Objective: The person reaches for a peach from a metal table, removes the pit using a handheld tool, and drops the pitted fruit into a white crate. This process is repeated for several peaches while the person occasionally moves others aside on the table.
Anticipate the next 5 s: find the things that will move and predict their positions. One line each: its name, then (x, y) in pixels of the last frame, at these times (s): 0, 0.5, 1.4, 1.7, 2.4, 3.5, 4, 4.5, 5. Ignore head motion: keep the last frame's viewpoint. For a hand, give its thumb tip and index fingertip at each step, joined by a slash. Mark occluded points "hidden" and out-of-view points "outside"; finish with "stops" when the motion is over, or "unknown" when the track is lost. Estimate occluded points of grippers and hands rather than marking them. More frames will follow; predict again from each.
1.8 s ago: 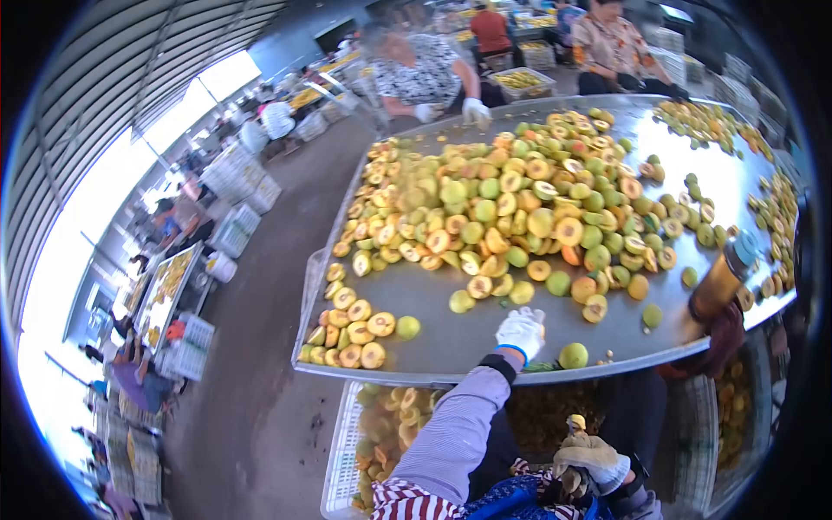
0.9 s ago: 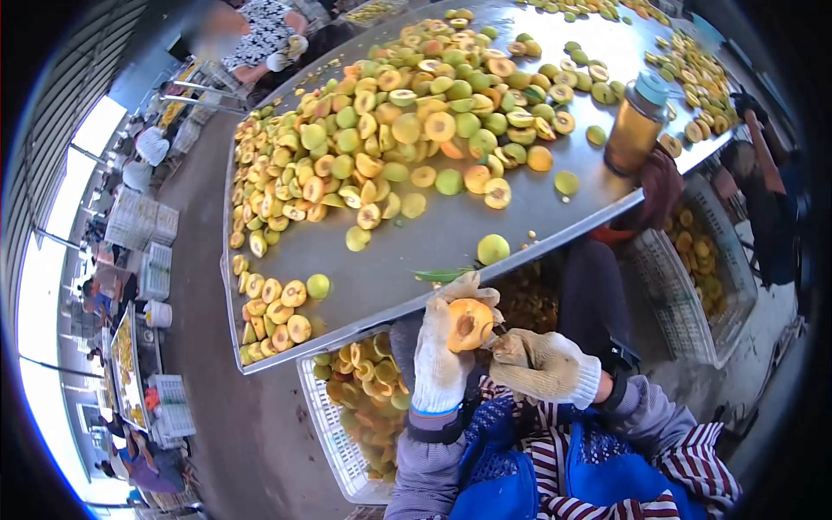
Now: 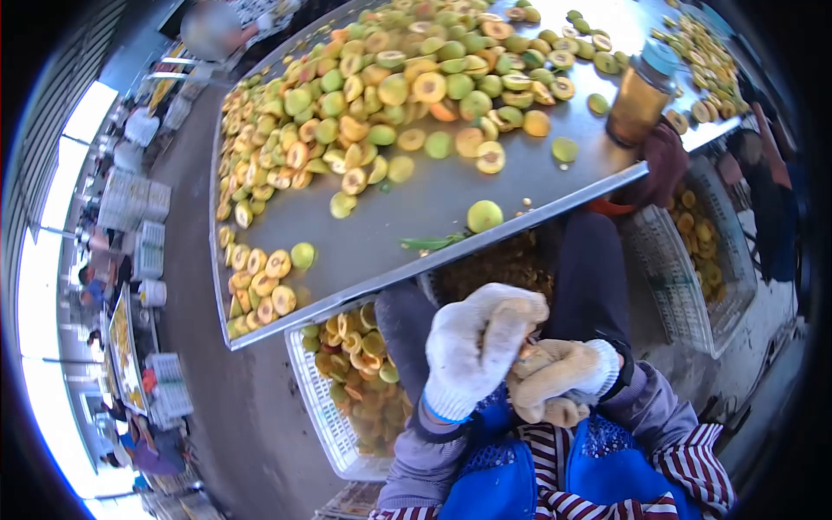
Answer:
metal loop pitting tool: (525, 351) (504, 358) (477, 285) (459, 237) (448, 231) stops
orange peach half: (526, 343) (502, 345) hidden hidden hidden hidden hidden hidden hidden
left hand: (519, 306)/(529, 309) (497, 315)/(510, 318) (363, 358)/(357, 353) (378, 311)/(369, 296) (388, 409)/(374, 402) (344, 339)/(322, 333) (298, 365)/(284, 370) (296, 366)/(297, 371) (295, 362)/(298, 369)
right hand: (521, 395)/(526, 407) (500, 399)/(511, 408) (481, 323)/(490, 337) (452, 263)/(463, 273) (448, 253)/(460, 265) (447, 249)/(458, 263) stops

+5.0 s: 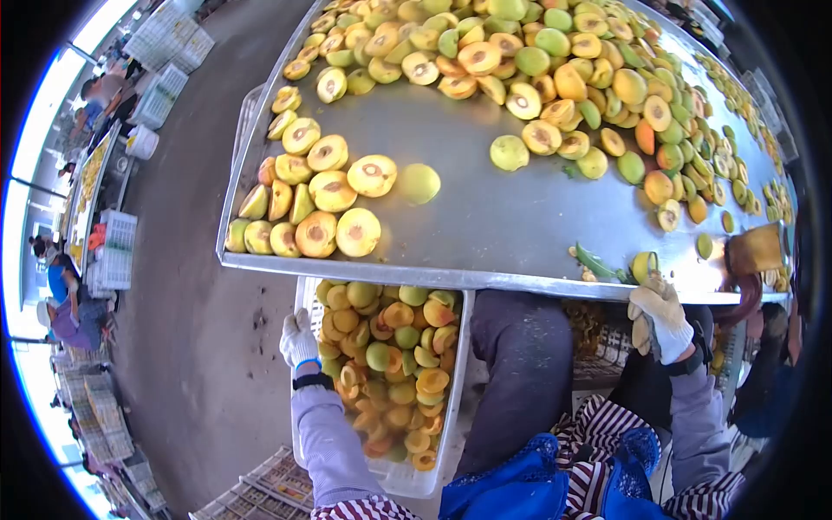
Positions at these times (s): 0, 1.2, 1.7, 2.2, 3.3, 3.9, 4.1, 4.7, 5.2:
metal loop pitting tool: (653, 269) (699, 352) (718, 352) (725, 375) (711, 380) (724, 389) (721, 390) (735, 394) (730, 404)
white plastic crate of peach halves: (385, 374) (653, 432) stops
green-skinned peach half: (645, 266) (644, 250) (700, 302) (718, 363) (713, 357) (726, 377) (731, 371) (735, 379) (737, 386)
left hand: (301, 312)/(297, 318) (664, 267)/(661, 248) (736, 276)/(724, 280) (764, 337)/(739, 330) (755, 348)/(740, 325) (766, 372)/(751, 340) (770, 362)/(755, 337) (773, 367)/(765, 342) (775, 370)/(759, 372)
right hand: (638, 295)/(638, 311) (689, 377)/(682, 376) (715, 388)/(703, 375) (725, 406)/(713, 383) (706, 420)/(696, 397) (724, 419)/(703, 423) (717, 424)/(697, 442) (732, 412)/(720, 429) (728, 426)/(718, 436)

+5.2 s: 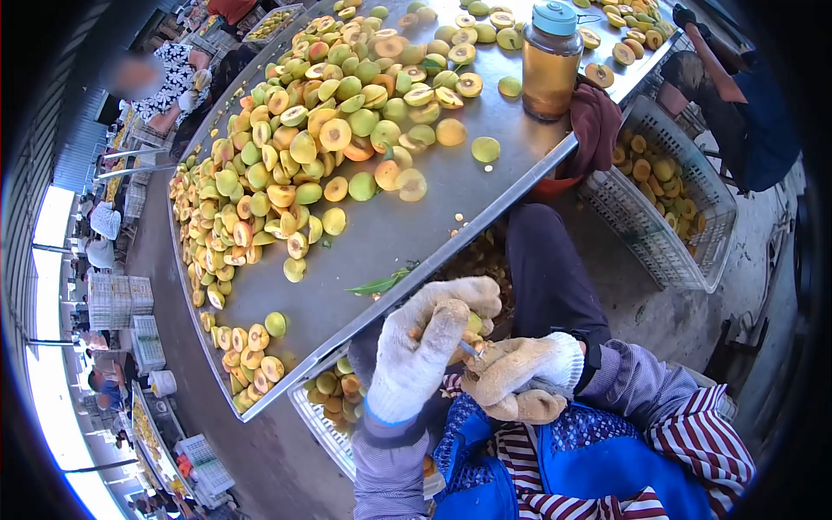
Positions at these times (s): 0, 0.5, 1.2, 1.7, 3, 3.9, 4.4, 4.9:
metal loop pitting tool: (472, 351) (475, 345) (472, 355) (458, 383) (506, 248) (507, 248) (520, 257) (542, 282)
green-skinned peach half: (473, 325) (473, 321) (466, 341) (440, 345) hidden hidden hidden hidden
left hand: (461, 303)/(483, 297) (463, 295)/(472, 295) (422, 328)/(466, 316) (394, 305)/(441, 309) (450, 146)/(430, 112) (405, 198)/(402, 190) (495, 302)/(495, 283) (523, 343)/(519, 314)
right hand: (486, 374)/(476, 390) (488, 357)/(476, 378) (494, 377)/(472, 392) (481, 392)/(473, 416) (509, 284)/(521, 300) (509, 282)/(519, 299) (519, 278)/(498, 300) (529, 323)/(512, 327)

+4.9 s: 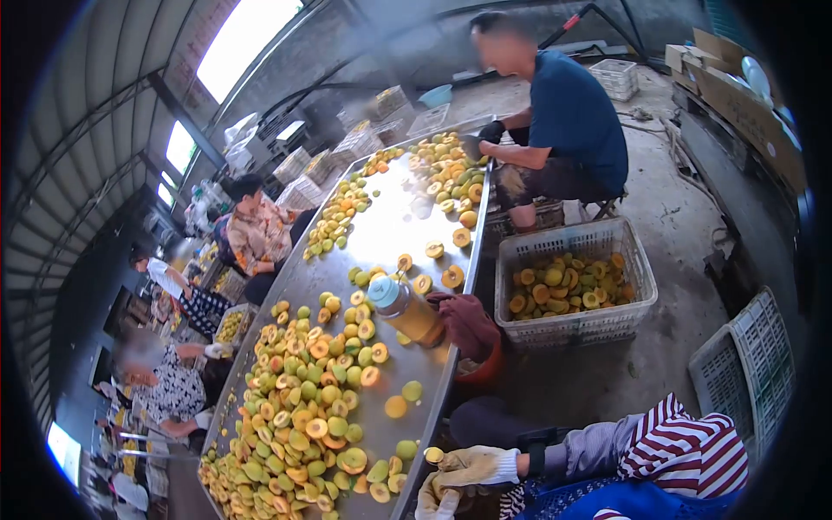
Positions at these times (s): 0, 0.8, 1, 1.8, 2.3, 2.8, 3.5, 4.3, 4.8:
metal loop pitting tool: (437, 459) (431, 499) (430, 510) (414, 496) (409, 517) (413, 519) outside outside outside
yellow-green peach half: hidden (424, 496) (421, 516) outside (399, 519) outside outside (402, 519) outside
left hand: (451, 492)/(445, 479) (449, 513)/(420, 498) (419, 514)/(417, 501) outside/(401, 515) (386, 517)/(381, 512) (392, 518)/(378, 512) outside/(383, 512) (384, 517)/(403, 504) outside
right hand: (437, 482)/(440, 488) (442, 519)/(439, 511) outside/(439, 518) (417, 514)/(406, 501) outside outside/(423, 519) outside outside outside

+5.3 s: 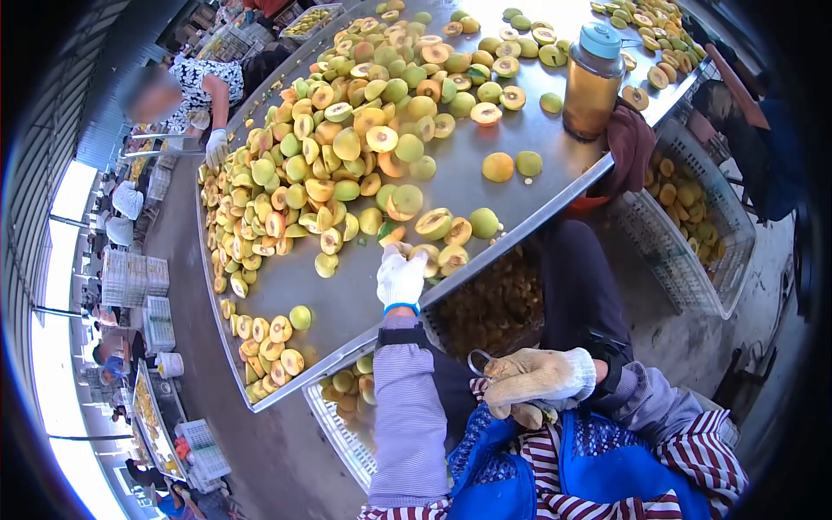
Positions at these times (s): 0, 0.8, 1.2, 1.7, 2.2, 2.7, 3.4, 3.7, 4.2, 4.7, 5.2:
metal loop pitting tool: (481, 361) (490, 324) (500, 335) (498, 344) (510, 362) (510, 381) (478, 359) (502, 329) (479, 333) (492, 336) (494, 372)
yellow peach half: (404, 252) (472, 304) (487, 324) (489, 337) (518, 337) (518, 357) hidden hidden hidden hidden hidden
yellow-green peach half: (434, 224) (434, 224) (434, 224) (434, 224) (434, 224) (434, 224) (434, 224) (437, 256) (438, 300) (475, 328) (507, 343)
left hand: (428, 256)/(405, 250) (465, 298)/(462, 277) (454, 330)/(467, 282) (450, 330)/(475, 296) (497, 320)/(518, 303) (489, 336)/(519, 326) (436, 260)/(429, 233) (442, 255)/(432, 233) (445, 305)/(432, 268) (441, 333)/(462, 290) (468, 323)/(498, 292)
right hand: (495, 398)/(499, 410) (488, 360)/(499, 366) (495, 368)/(502, 376) (495, 376)/(498, 379) (515, 399)/(508, 414) (536, 391)/(509, 407) (490, 397)/(489, 395) (508, 361)/(499, 373) (483, 369)/(482, 362) (493, 369)/(486, 352) (500, 404)/(508, 416)

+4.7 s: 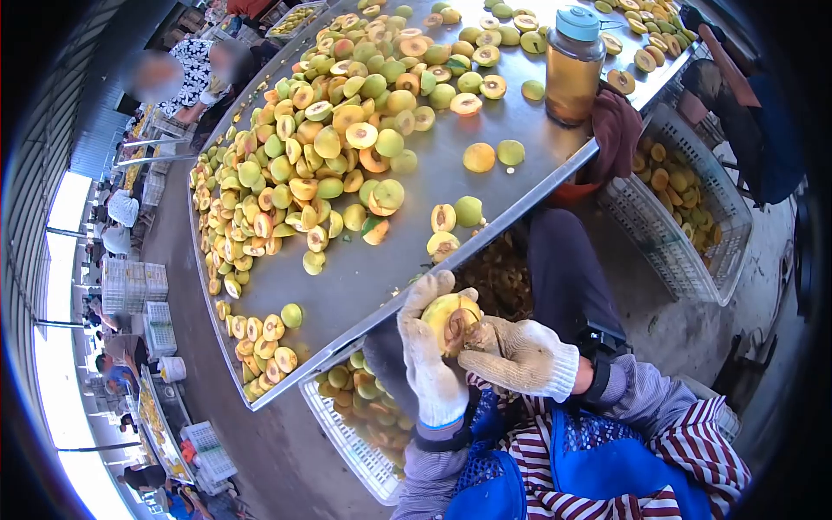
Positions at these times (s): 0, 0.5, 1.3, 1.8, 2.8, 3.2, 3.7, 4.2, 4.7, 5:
metal loop pitting tool: (465, 330) (468, 367) (483, 360) (496, 344) (507, 316) (469, 398) (438, 380) (425, 367) (398, 403) hidden
yellow-green peach half: (450, 322) (483, 339) (476, 355) (503, 334) (453, 342) (330, 363) (253, 338) (270, 357) stops
green-skinned peach half: (291, 315) (291, 315) (291, 315) (291, 315) (291, 315) (291, 315) (291, 315) (278, 309) (357, 394) (358, 385)
left hand: (409, 328)/(434, 285) (432, 319)/(469, 286) (433, 357)/(452, 308) (483, 346)/(478, 294) (459, 345)/(446, 303) (343, 353)/(328, 340) (295, 325)/(274, 312) (288, 312)/(267, 303) (345, 406)/(375, 361) (348, 388)/(361, 350)
right hand: (466, 363)/(461, 347) (474, 400)/(485, 411) (475, 392)/(471, 399) (502, 378)/(509, 403) (497, 360)/(498, 361) (473, 424)/(478, 419) (443, 414)/(445, 400) (434, 394)/(434, 400) (410, 397)/(409, 402) (428, 375)/(429, 365)

